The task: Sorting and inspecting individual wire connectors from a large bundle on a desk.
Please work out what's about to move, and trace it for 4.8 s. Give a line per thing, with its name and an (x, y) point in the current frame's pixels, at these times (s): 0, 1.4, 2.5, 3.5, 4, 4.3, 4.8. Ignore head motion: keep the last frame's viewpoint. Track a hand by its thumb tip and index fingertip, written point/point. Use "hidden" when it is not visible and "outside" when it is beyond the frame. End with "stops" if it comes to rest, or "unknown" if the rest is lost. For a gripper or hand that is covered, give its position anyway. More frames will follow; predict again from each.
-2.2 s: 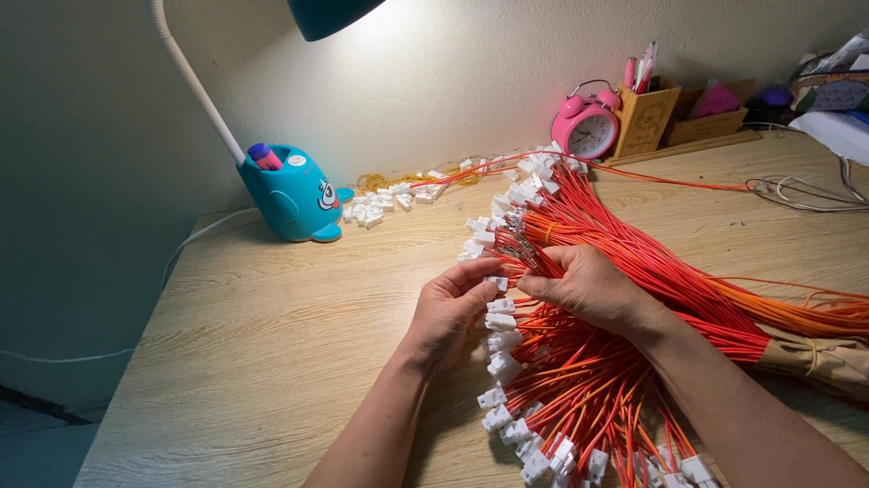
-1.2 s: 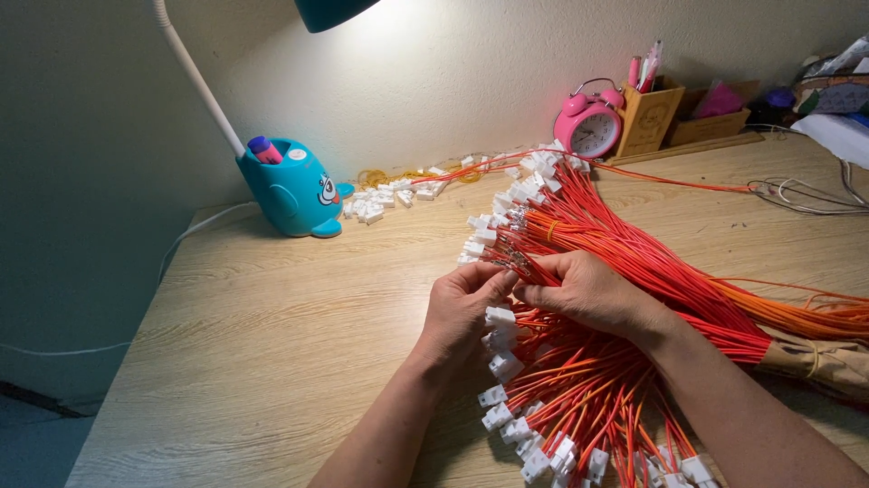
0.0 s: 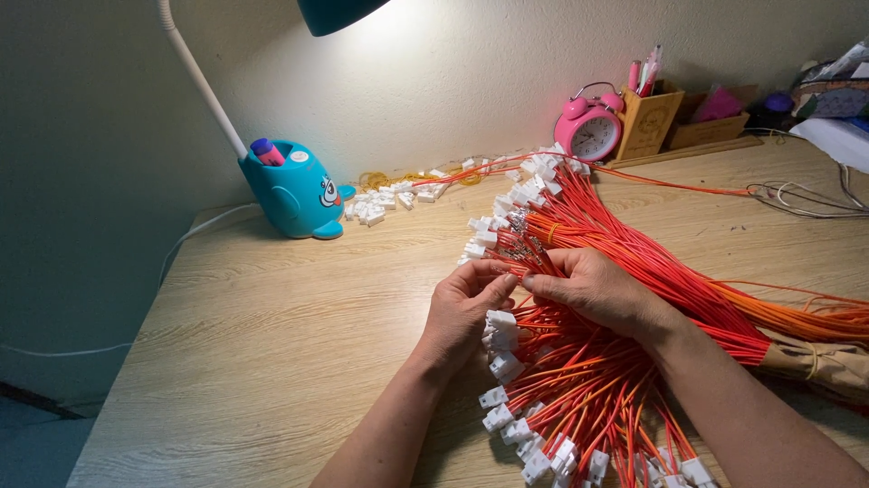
left hand: (507, 279)/(511, 271) (497, 272)/(507, 276) (501, 292)/(499, 274) (495, 298)/(498, 281) (496, 283)/(502, 268) (500, 277)/(505, 275) (471, 266)/(460, 255)
right hand: (529, 280)/(524, 288) (538, 266)/(527, 279) (536, 275)/(541, 287) stops

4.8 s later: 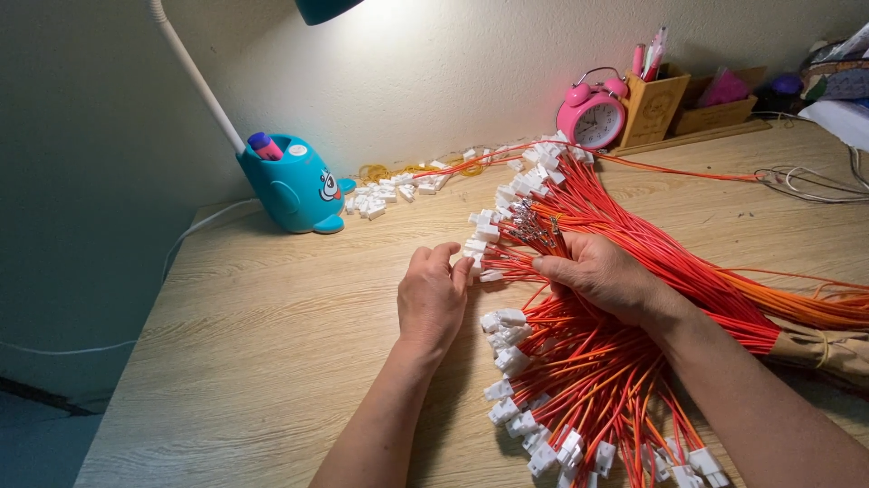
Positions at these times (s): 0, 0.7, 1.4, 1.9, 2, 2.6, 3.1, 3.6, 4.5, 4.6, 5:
white connector on red wires: hidden hidden (478, 248) (483, 249) (484, 251) (487, 261) (488, 263) (494, 267) stops
left hand: (469, 258)/(457, 247) (477, 251)/(465, 257) (480, 254)/(475, 238) (471, 251)/(478, 242) (469, 249)/(481, 240) (471, 250)/(490, 247) (473, 249)/(490, 251) (484, 253)/(495, 256) (488, 257)/(499, 261) stops
right hand: (538, 261)/(542, 275) (538, 262)/(541, 274) (537, 261)/(546, 275) (535, 262)/(540, 273) (536, 263)/(540, 274) (535, 264)/(541, 274) (532, 265)/(537, 274) (529, 272)/(524, 273) (528, 273)/(526, 277) (527, 273)/(526, 277) (526, 275)/(519, 274)

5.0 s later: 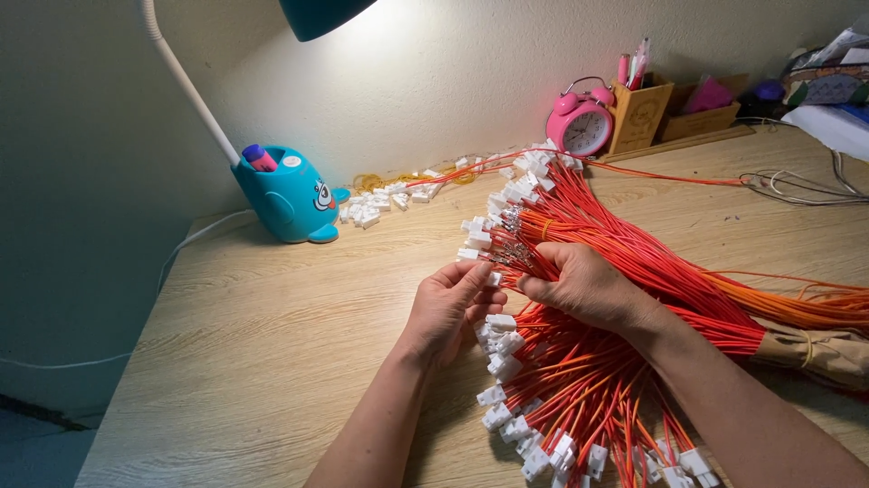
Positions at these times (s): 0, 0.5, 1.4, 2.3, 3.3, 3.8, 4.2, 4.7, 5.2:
white connector on red wires: (493, 279) (490, 278) (494, 280) (489, 296) (487, 309) (485, 316) stops
left hand: (482, 264)/(492, 270) (480, 265)/(491, 270) (483, 269)/(490, 269) (491, 283)/(498, 277) (496, 273)/(502, 278) (487, 268)/(500, 276) (490, 272)/(502, 267) (492, 271)/(499, 276) (462, 263)/(482, 268)
right hand: (520, 283)/(513, 281) (517, 281)/(515, 282) (518, 283)/(516, 284) (521, 275)/(521, 283) (525, 269)/(518, 278) (526, 265)/(532, 283) (523, 274)/(518, 286) (524, 274)/(519, 281) (520, 275)/(511, 282)

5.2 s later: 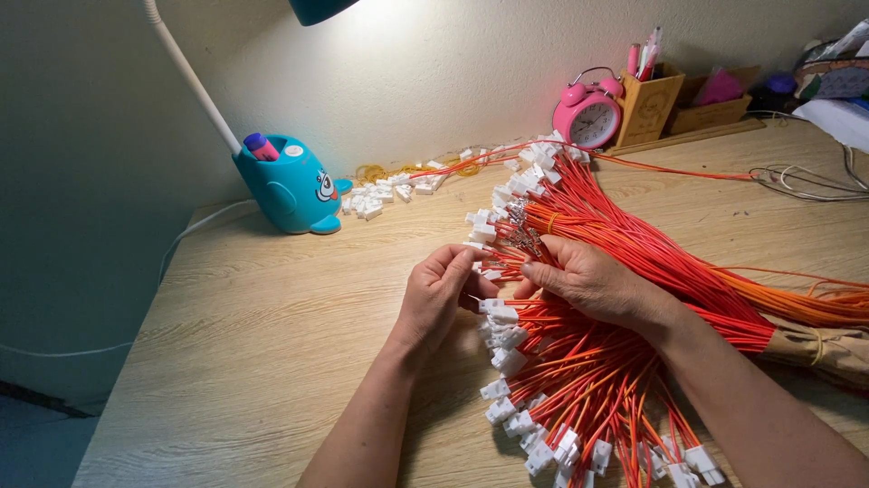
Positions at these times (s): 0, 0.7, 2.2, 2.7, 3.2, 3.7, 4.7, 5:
white connector on red wires: (475, 248) hidden (494, 254) (485, 264) (489, 267) (491, 266) (497, 273) (503, 275)
left hand: (467, 255)/(487, 260) (482, 269)/(481, 258) (489, 256)/(498, 250) (479, 260)/(493, 256) (479, 260)/(496, 256) (481, 259)/(491, 259) (487, 266)/(499, 266) (493, 272)/(503, 266)
right hand: (526, 267)/(516, 274) (528, 262)/(526, 272) (531, 261)/(524, 269) (526, 269)/(530, 277) (526, 271)/(538, 274) (524, 272)/(538, 278) (523, 273)/(529, 279) (518, 275)/(524, 283)

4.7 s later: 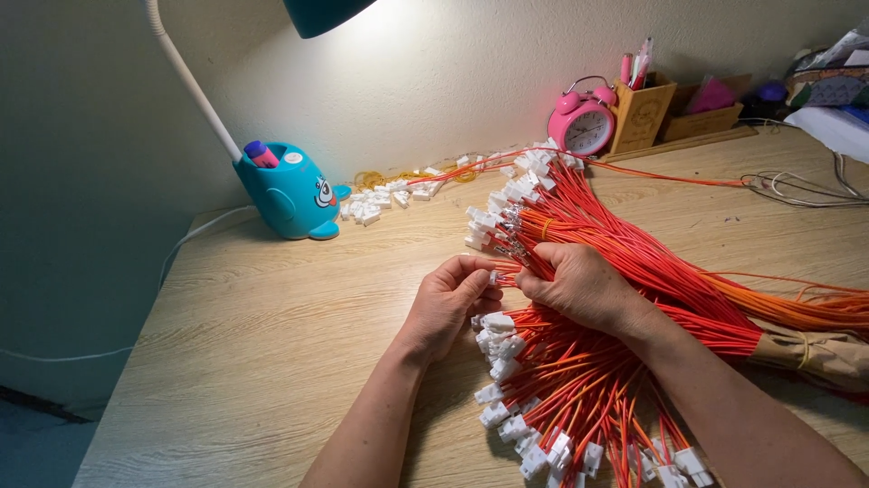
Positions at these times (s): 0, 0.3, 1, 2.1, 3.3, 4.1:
white connector on red wires: (493, 277) (498, 279) hidden (487, 305) stops
left hand: (484, 271)/(495, 270) (490, 276)/(499, 271) (493, 285)/(500, 282) (482, 262)/(489, 271) (487, 288)/(484, 272) (480, 283)/(477, 270)

